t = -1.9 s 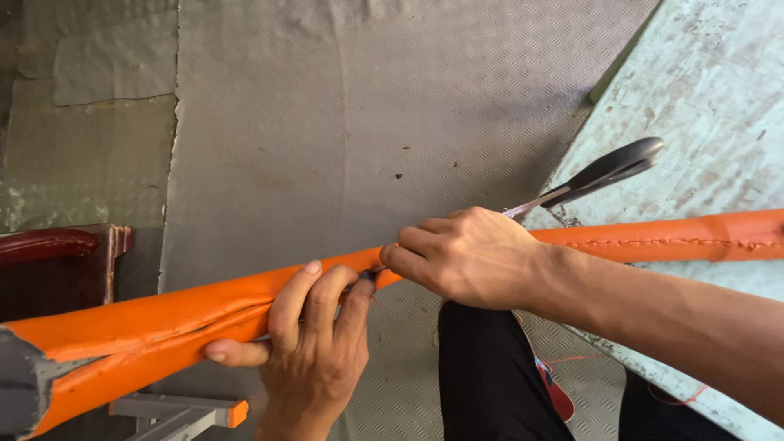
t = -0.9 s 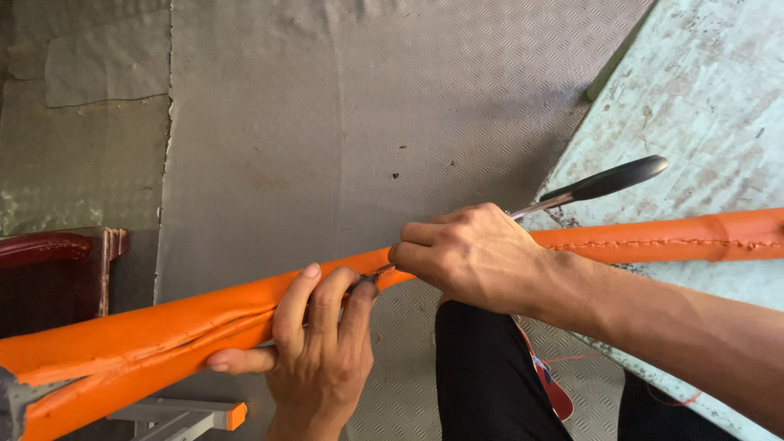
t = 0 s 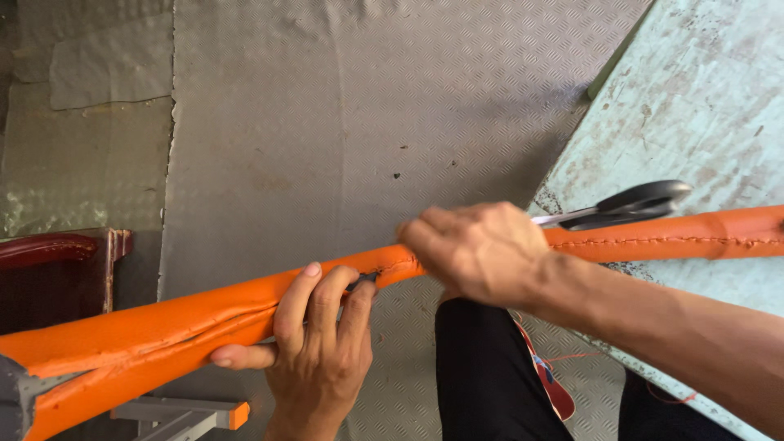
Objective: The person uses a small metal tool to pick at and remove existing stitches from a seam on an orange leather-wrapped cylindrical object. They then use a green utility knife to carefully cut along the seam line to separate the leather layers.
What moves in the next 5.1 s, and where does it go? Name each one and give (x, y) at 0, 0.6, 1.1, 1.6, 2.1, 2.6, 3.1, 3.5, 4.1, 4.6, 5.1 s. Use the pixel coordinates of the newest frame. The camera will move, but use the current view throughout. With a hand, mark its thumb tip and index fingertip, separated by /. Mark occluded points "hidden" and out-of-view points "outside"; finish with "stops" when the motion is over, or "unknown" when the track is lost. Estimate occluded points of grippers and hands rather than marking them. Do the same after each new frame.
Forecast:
black-handled scissors: (570, 218) (558, 219) (547, 193) (552, 212) (558, 229) (638, 282) (610, 286) (665, 350) (757, 395) outside outside
left hand: (361, 279)/(359, 281) (364, 283)/(363, 281) (366, 284)/(367, 287) (365, 279)/(364, 279) (365, 281)/(364, 284) (355, 280)/(353, 280) (363, 278)/(366, 260) (361, 283)/(367, 255) (366, 283)/(371, 265) (349, 266)/(335, 254) (334, 243)/(344, 241)
right hand: (431, 277)/(412, 236) (432, 270)/(408, 254) (423, 269)/(402, 255) (420, 270)/(414, 254) (412, 276)/(416, 261) (455, 291)/(450, 263) (446, 281)/(444, 268) (478, 301)/(467, 287) (696, 376)/(682, 359) (695, 420)/(682, 404) (658, 431)/(650, 416)

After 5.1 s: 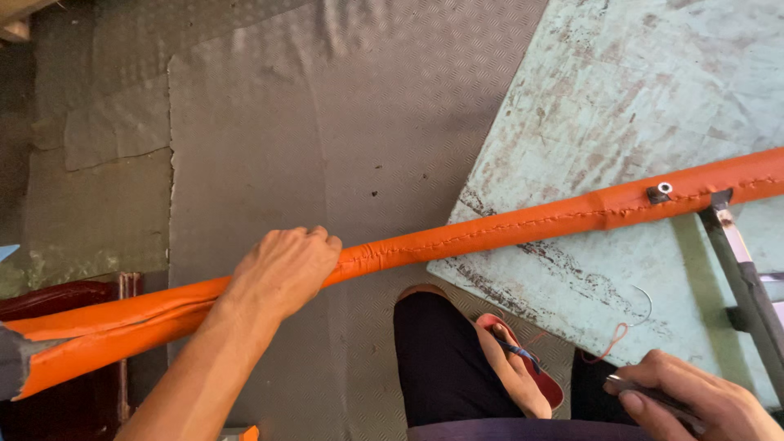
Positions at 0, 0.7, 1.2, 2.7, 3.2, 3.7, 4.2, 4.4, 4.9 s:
black-handled scissors: (674, 408) (637, 416) (626, 421) (499, 224) (497, 223) (493, 228) (491, 233) (488, 233) (494, 231)
left hand: (309, 254)/(318, 252) (319, 257)/(332, 250) (324, 251)/(326, 251) (336, 248)/(339, 240) (342, 248)/(344, 240) (341, 256)/(345, 238) (340, 251)/(346, 236) (340, 245)/(345, 234) (337, 244)/(340, 232)
right hand: (631, 399)/(624, 388) (605, 413)/(597, 398) (596, 418)/(589, 406) (407, 278)/(384, 246) (408, 277)/(388, 249) (387, 257)/(388, 245) (396, 261)/(390, 248) (405, 269)/(382, 246) (389, 252)/(398, 244)

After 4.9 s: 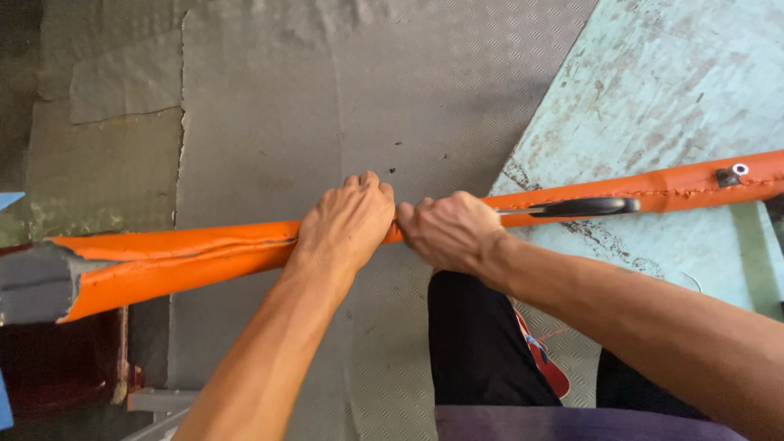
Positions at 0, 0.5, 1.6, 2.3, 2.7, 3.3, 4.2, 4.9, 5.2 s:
black-handled scissors: (529, 211) (552, 213) (546, 224) (528, 212) (527, 196) (519, 153) (508, 160) (540, 185) (554, 191)
left hand: (364, 210)/(367, 199) (358, 215)/(369, 205) (375, 232)/(373, 232) (380, 231)/(380, 225) (379, 231)/(375, 231) (375, 234)/(378, 235) (372, 236)/(378, 240) (375, 243)/(382, 239) (381, 237)/(382, 230)
right hand: (416, 223)/(426, 217) (441, 242)/(428, 234) (424, 234)/(435, 225) (424, 240)/(418, 226) (425, 224)/(413, 215) (420, 212)/(403, 207) (412, 219)/(403, 206) (414, 216)/(433, 205) (432, 228)/(428, 214)

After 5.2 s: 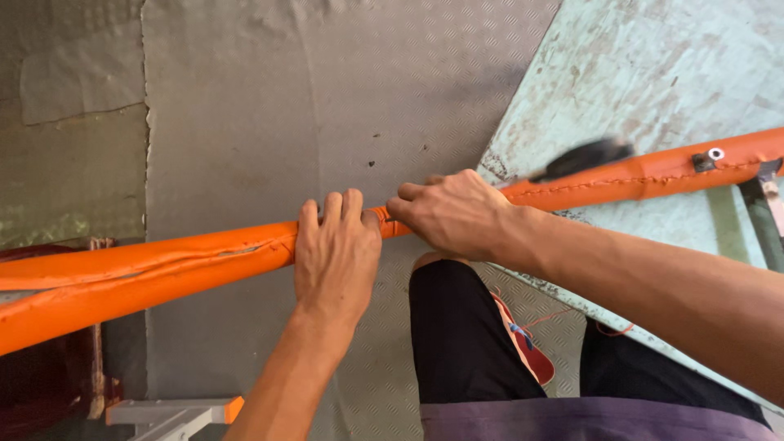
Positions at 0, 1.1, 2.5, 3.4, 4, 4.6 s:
black-handled scissors: (533, 178) (498, 157) (502, 185) (501, 195) (499, 199) (599, 230)
left hand: (360, 235)/(361, 229) (361, 238)/(365, 237) (364, 234)/(366, 227) (366, 232)/(370, 227) (361, 241)/(365, 236) (381, 230)/(364, 226)
right hand: (412, 223)/(407, 209) (394, 228)/(396, 217) (393, 228)/(395, 214) (396, 229)/(396, 219) (400, 233)/(392, 219) (432, 215)/(443, 207)

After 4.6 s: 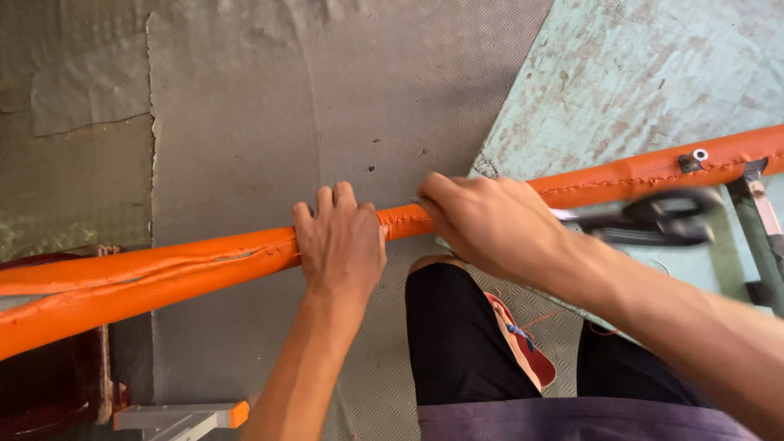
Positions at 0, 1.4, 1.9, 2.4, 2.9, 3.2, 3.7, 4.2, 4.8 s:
left hand: (380, 229)/(363, 226) (353, 218)/(338, 225) (335, 220)/(335, 222) (336, 183)/(320, 198) (306, 233)/(301, 232) (244, 225)/(255, 251) (123, 347)/(41, 365) (148, 265)/(40, 242) (124, 274)/(43, 265)
right hand: (430, 212)/(440, 204) (498, 326)/(495, 298) (520, 319)/(497, 303) (511, 321)/(495, 301) (530, 300)/(529, 266) (404, 262)/(395, 243) (308, 251)/(296, 239) (305, 254)/(301, 244) (273, 254)/(262, 242)

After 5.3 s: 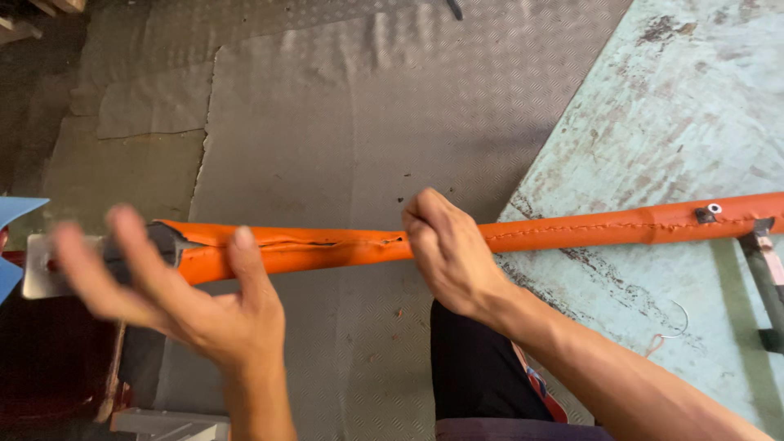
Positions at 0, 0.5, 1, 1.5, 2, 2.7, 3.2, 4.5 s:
left hand: (245, 235)/(144, 231) (299, 259)/(252, 241) (305, 251)/(261, 239) (303, 254)/(259, 239) (303, 253)/(264, 242) (301, 252)/(257, 239) (304, 253)/(268, 241) (309, 289)/(299, 308)
right hand: (418, 226)/(417, 226) (367, 256)/(358, 240) (329, 257)/(337, 249) (364, 223)/(366, 213) (323, 252)/(328, 242) (338, 241)/(336, 225) (316, 243)/(327, 234) (334, 251)/(327, 233)

